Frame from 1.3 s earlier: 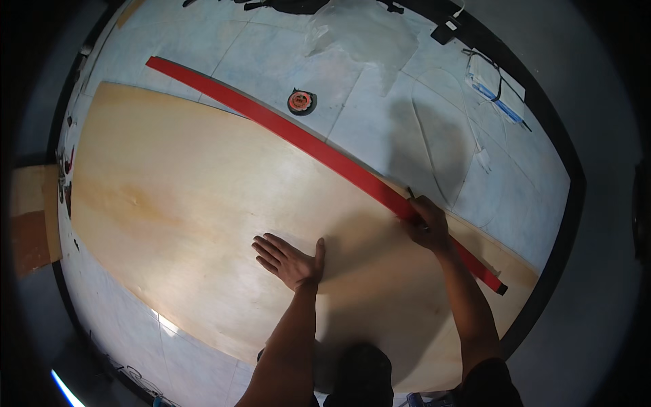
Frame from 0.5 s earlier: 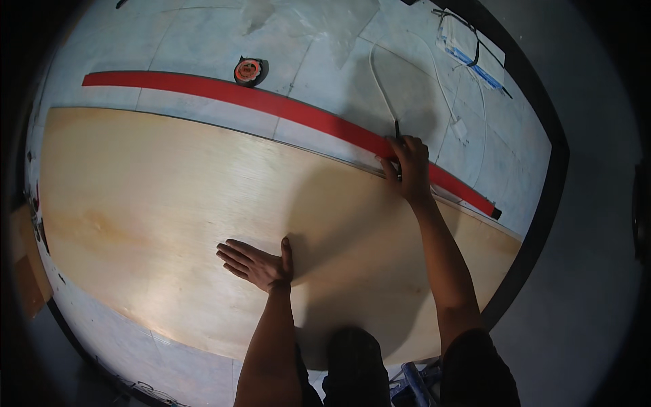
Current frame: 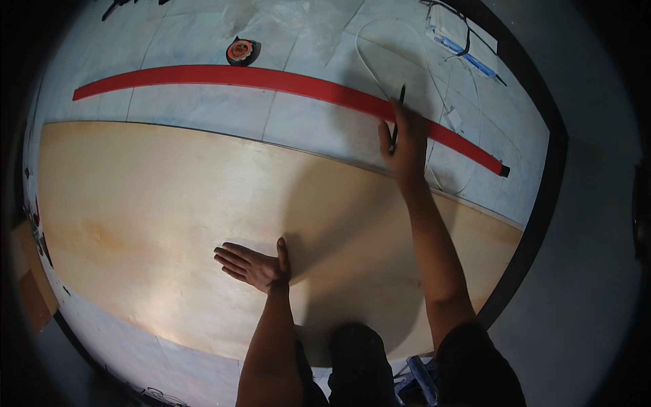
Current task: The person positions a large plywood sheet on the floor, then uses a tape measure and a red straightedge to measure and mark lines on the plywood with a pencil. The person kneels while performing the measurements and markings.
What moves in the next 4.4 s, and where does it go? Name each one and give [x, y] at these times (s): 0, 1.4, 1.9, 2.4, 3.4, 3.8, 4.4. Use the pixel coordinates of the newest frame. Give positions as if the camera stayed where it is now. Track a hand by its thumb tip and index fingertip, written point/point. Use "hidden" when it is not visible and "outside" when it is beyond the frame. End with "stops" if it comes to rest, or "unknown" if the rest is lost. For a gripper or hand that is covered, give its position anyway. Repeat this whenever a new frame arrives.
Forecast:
long red straightedge: [300, 85] [311, 76] stops
large yellowish plywood sheet: [259, 239] [259, 239] [259, 239] [259, 239] [259, 239] [296, 298] [230, 301]
left hand: [281, 237]/[223, 244] [294, 233]/[233, 236] [242, 324]/[226, 301] [246, 341]/[239, 336] [223, 343]/[228, 335] [228, 338]/[225, 334] [219, 326]/[216, 326]
right hand: [381, 121]/[396, 100] [389, 277]/[409, 265] [388, 278]/[411, 267] [332, 356]/[328, 339] [332, 384]/[320, 375] [350, 349]/[338, 349] [342, 355]/[335, 350]

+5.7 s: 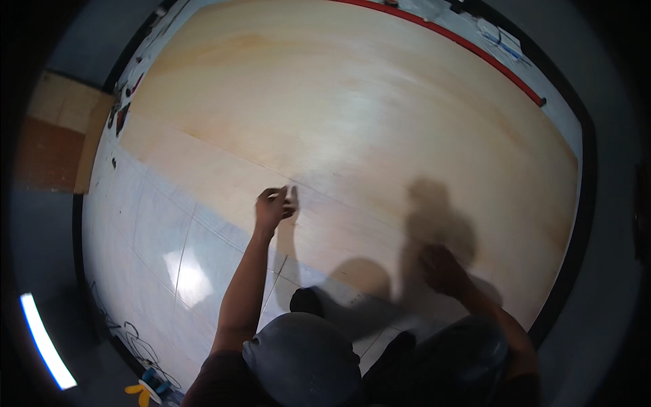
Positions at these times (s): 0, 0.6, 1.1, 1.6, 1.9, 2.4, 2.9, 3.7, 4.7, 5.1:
large yellowish plywood sheet: [356, 112] [388, 79] stops
large pale pinkish plywood sheet: [315, 229] [361, 265] [375, 274] [302, 257] [280, 262] [329, 279] [336, 300] [254, 283] [155, 299] [134, 185]
left hand: [287, 188]/[285, 192] [257, 215]/[267, 224] [231, 223]/[235, 226] [226, 240]/[220, 252] [210, 252]/[205, 267] [199, 258]/[204, 270] [156, 267]/[160, 278] [146, 295]/[146, 304] [74, 298]/[84, 308] [36, 150]/[58, 187]
right hand: [427, 274]/[424, 259] [441, 295]/[426, 299] [445, 314]/[439, 329] [463, 335]/[453, 349] [470, 352]/[466, 359] [466, 365]/[469, 375] [446, 394]/outside outside outside unknown

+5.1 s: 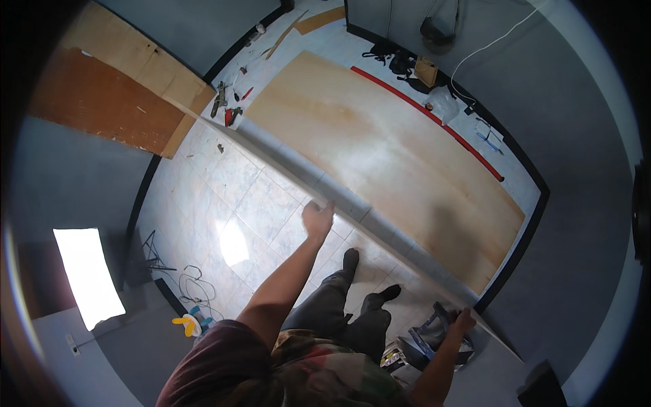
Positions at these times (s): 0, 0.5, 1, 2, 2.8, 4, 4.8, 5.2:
large pale pinkish plywood sheet: [356, 216] [375, 202] [410, 218] [372, 206] [406, 249] [393, 201] [328, 181] [264, 169]
left hand: [331, 201]/[324, 208] [319, 237]/[312, 235] [267, 276]/[261, 276] [289, 270]/[279, 263] [342, 371]/[334, 363] [347, 379]/[332, 369] [329, 354]/[319, 349] [283, 326]/[284, 328]
right hand: [466, 309]/[465, 309] [484, 263]/[484, 267] [494, 257]/[495, 268] [483, 253]/[474, 256] [496, 261]/[500, 264] [501, 276]/[512, 276] [447, 264]/[471, 252] [252, 139]/[259, 105]

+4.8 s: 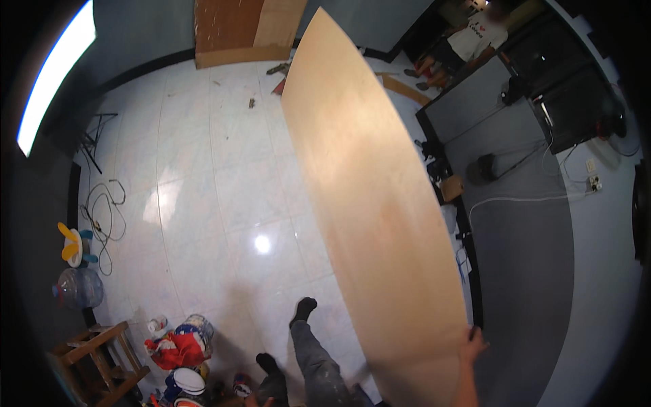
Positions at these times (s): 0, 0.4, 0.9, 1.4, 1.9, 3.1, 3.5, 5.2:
large pale pinkish plywood sheet: [376, 214] [368, 157] [350, 125] [343, 118] [377, 42] [602, 88] hidden [574, 219]
left hand: [281, 396]/[260, 385] [233, 341]/[224, 343] [226, 258]/[225, 266] [215, 253]/[218, 264] [301, 135]/[290, 145] unknown
right hand: [462, 330]/[478, 326] [385, 125]/[407, 108] [388, 83]/[395, 88] [380, 80]/[386, 85] [446, 24]/[451, 18] unknown

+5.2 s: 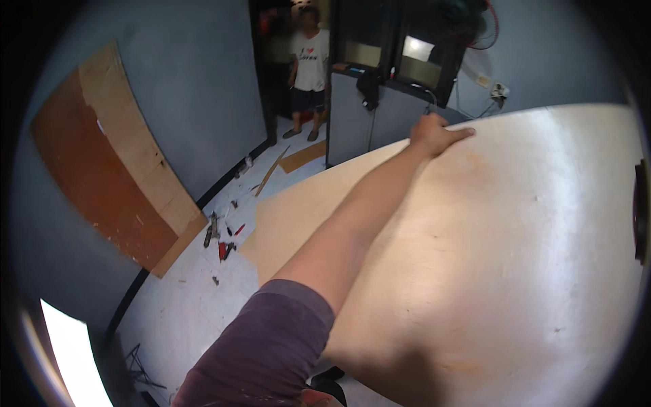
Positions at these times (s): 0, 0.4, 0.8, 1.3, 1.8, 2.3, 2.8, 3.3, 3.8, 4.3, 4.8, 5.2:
large pale pinkish plywood sheet: [468, 265] [428, 297] [416, 309] [443, 324] [420, 310] [376, 324] [397, 322] [375, 311] [378, 299] [376, 301] [381, 299] [369, 299]
left hand: [471, 134]/[444, 138] [459, 207]/[444, 201] [446, 246]/[435, 234] [419, 250]/[408, 247] [410, 252]/[401, 246] [359, 294]/[352, 282] [300, 330]/[296, 339] [308, 336]/[305, 338] [323, 322]/[322, 328] [330, 315]/[326, 319] [325, 310]/[320, 312] [329, 310]/[318, 311]

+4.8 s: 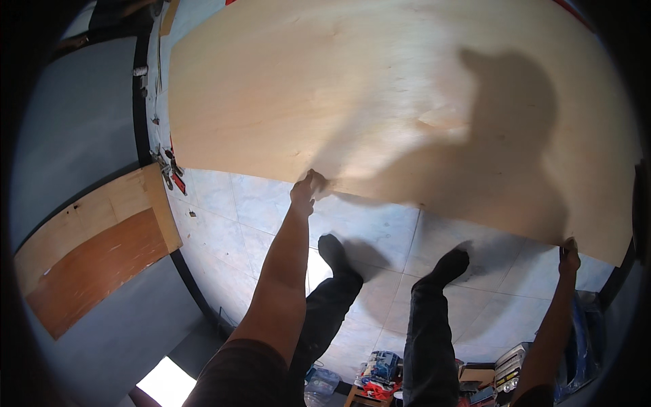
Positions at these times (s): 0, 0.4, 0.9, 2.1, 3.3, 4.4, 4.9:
large pale pinkish plywood sheet: [407, 92] [381, 105] [343, 99] [318, 97] [334, 43] stops
left hand: [307, 173]/[306, 178] [311, 172]/[298, 181] [308, 175]/[312, 187] [313, 187]/[284, 161] [337, 215]/[317, 199] [292, 75]/[248, 64] [292, 87]/[253, 74]
right hand: [567, 239]/[565, 234] [542, 205]/[560, 197] [441, 191]/[444, 135] [437, 202]/[409, 171] [376, 223]/[379, 195] [389, 83]/[387, 60] outside

